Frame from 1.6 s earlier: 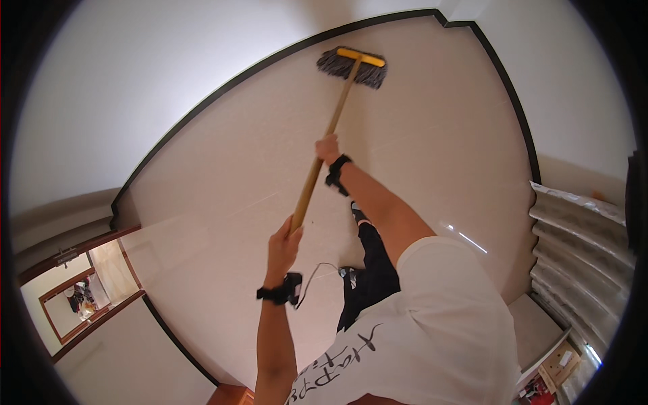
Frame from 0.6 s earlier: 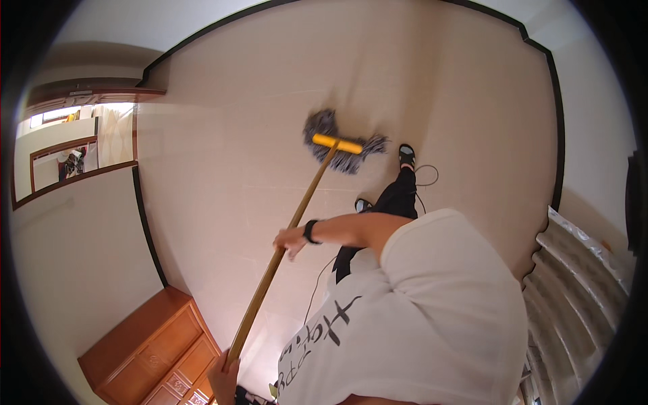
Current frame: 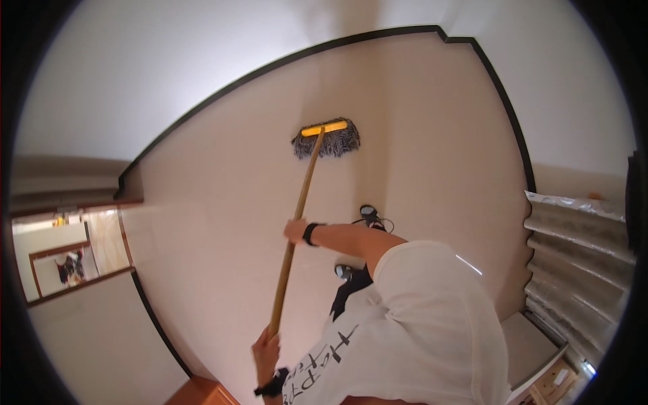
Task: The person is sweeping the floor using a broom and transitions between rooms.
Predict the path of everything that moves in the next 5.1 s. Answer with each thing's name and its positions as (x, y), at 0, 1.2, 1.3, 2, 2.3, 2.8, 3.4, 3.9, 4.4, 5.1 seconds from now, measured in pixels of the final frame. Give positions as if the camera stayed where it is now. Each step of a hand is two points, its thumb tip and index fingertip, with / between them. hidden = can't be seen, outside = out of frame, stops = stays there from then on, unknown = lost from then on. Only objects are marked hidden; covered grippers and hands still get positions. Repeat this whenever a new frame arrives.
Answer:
yellow and grey mop with wooden handle: (301, 205) (339, 255) (331, 267) (341, 253) (441, 141) (469, 154) (351, 307) (344, 332) (485, 202) (391, 315)
left hand: (275, 337)/(273, 328) (295, 392)/(286, 383) (293, 404)/(284, 397) outside/(293, 399) (377, 266)/(373, 253) (431, 234)/(425, 222) outside outside (420, 314)/(416, 310) outside
right hand: (292, 238)/(294, 236) (326, 275)/(326, 274) (319, 288)/(318, 288) (322, 278)/(320, 279) (415, 159)/(414, 157) (446, 173)/(446, 172) (336, 322)/(329, 325) (328, 352)/(324, 352) (454, 212)/(452, 207) (365, 317)/(359, 316)

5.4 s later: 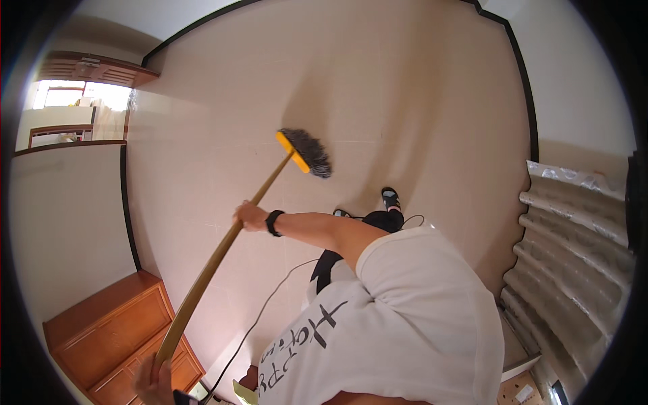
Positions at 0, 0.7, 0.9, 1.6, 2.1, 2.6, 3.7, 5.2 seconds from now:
yellow and grey mop with wooden handle: (263, 190) (459, 152) (488, 160) (283, 225) (244, 220) (310, 134) (217, 90) (184, 46)
left hand: (163, 376)/(156, 363) (302, 220)/(300, 218) (408, 195)/(399, 195) (188, 348)/(184, 342) (176, 351)/(169, 343) (207, 212)/(206, 208) (137, 186)/(137, 179) (75, 140)/(76, 135)
right hand: (245, 221)/(239, 220) (421, 158)/(419, 157) (457, 165)/(456, 161) (262, 244)/(255, 242) (236, 239)/(232, 238) (322, 151)/(320, 148) (229, 112)/(226, 110) (173, 74)/(171, 75)

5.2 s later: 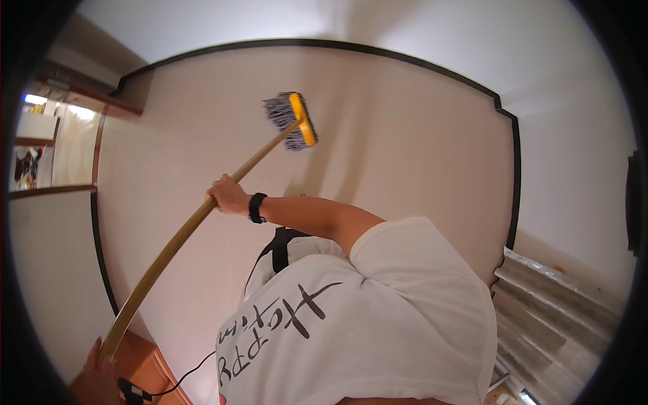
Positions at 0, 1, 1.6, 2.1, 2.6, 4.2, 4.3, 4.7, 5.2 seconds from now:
yellow and grey mop with wooden handle: (246, 168) (396, 64) (254, 52) (228, 90) (307, 143) (346, 310) (340, 319) (329, 363) (425, 316)
left hand: (107, 349)/(98, 333) (335, 44)/(332, 45) (174, 98)/(169, 89) (130, 242)/(122, 229) (255, 259)/(249, 253) outside outside outside (389, 394)/(385, 389)
right hand: (217, 198)/(211, 198) (375, 75)/(372, 78) (227, 84)/(228, 84) (203, 111)/(206, 116) (281, 168)/(279, 174) (318, 309)/(319, 309) (311, 320)/(313, 321) (309, 382)/(314, 382) (398, 313)/(398, 313)

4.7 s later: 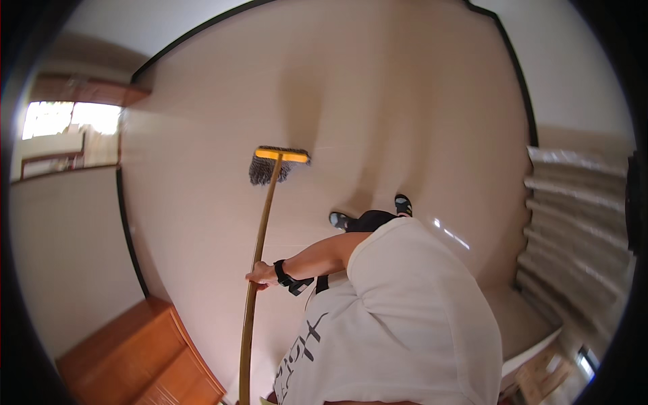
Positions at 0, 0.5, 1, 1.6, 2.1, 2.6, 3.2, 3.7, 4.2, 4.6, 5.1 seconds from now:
yellow and grey mop with wooden handle: (260, 241) (386, 172) (365, 199) (283, 319) (335, 284) (313, 222) (277, 270) (304, 206) (295, 277) (302, 336) (343, 235)
left hand: outside/(239, 404) (331, 294)/(326, 283) (341, 316)/(336, 309) outside/(320, 403) (337, 385)/(334, 379) (344, 329)/(337, 323) (359, 365)/(345, 362) (336, 287)/(326, 281) (337, 374)/(327, 369) outside (346, 364)/(340, 360)
right hand: (245, 276)/(252, 279) (360, 184)/(362, 186) (341, 214)/(344, 214) (283, 337)/(286, 337) (325, 301)/(327, 302) (316, 239)/(319, 240) (288, 296)/(290, 292) (307, 212)/(312, 216) (301, 288)/(306, 290) (311, 352)/(312, 351) (329, 249)/(333, 247)

